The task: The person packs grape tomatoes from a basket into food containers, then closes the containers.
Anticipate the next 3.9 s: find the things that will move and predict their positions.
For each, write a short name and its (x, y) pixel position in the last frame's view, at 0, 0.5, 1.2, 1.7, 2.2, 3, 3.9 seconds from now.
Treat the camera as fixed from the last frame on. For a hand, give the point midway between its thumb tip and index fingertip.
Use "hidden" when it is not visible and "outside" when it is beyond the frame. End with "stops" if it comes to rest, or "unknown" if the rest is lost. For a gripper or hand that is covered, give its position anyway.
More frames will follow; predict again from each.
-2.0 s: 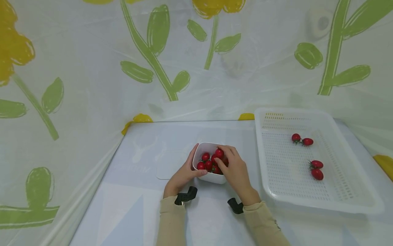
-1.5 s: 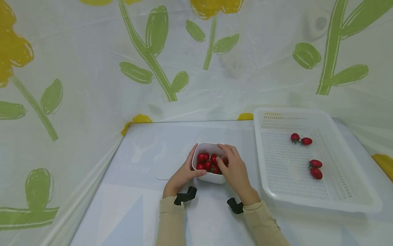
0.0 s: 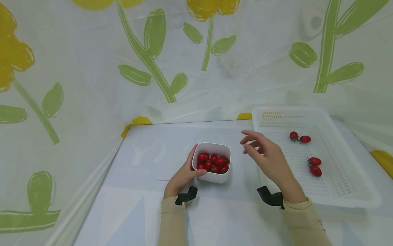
red grape tomato: (315, 161) (315, 161) (315, 161) (315, 161) (313, 161) (310, 163) (291, 140)
right hand: (243, 140) (265, 142) (301, 145) (306, 155) (306, 157) (300, 164) (285, 142)

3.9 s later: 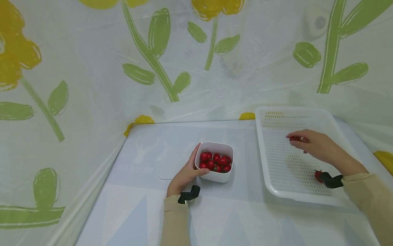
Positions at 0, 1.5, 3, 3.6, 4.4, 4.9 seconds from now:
red grape tomato: (295, 139) (240, 142) (221, 153) (213, 153) stops
right hand: (289, 141) (236, 142) (217, 154) (218, 154) (222, 153) (232, 155)

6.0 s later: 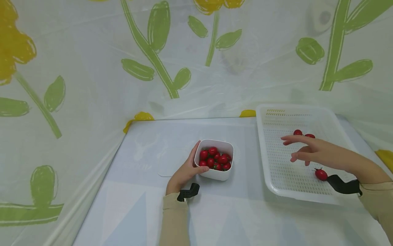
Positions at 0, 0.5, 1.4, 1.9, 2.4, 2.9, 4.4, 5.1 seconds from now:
red grape tomato: (321, 175) (321, 175) (324, 171) (316, 164) (311, 152) (303, 140) (265, 138) (252, 139)
right hand: (287, 149) (301, 157) (310, 167) (310, 170) (306, 156) (298, 142) (262, 138) (249, 137)

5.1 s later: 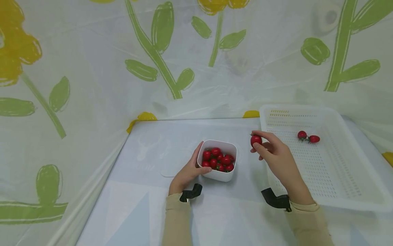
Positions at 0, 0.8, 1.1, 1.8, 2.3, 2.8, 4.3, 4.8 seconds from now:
red grape tomato: (256, 141) (238, 144) (232, 147) (228, 150) (226, 161) stops
right hand: (253, 138) (234, 142) (228, 146) (224, 151) (225, 150) (227, 147) (294, 122) (298, 126)

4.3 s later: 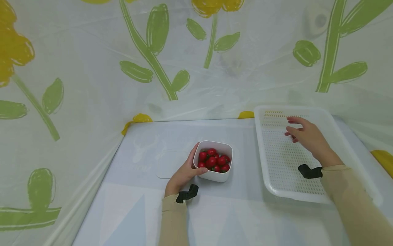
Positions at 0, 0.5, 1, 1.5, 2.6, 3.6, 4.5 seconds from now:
red grape tomato: (295, 134) (295, 134) (296, 135) (294, 136) (285, 132) (246, 138) (222, 151)
right hand: (287, 122) (292, 126) (292, 133) (291, 139) (281, 133) (244, 139) (220, 153)

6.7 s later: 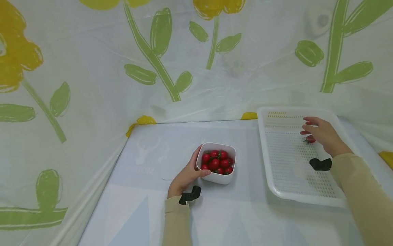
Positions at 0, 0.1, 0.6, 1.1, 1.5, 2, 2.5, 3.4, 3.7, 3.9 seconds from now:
red grape tomato: (311, 139) (311, 139) (307, 139) (305, 138) (299, 128) (285, 117) (248, 133) (226, 159) stops
left hand: (204, 158) (205, 158) (204, 158) (204, 157) (204, 157) (205, 157) (206, 158) (205, 159) (199, 155) (192, 151)
right hand: (303, 121) (306, 123) (303, 138) (302, 144) (295, 132) (281, 121) (246, 138) (222, 163) (220, 163) (218, 162)

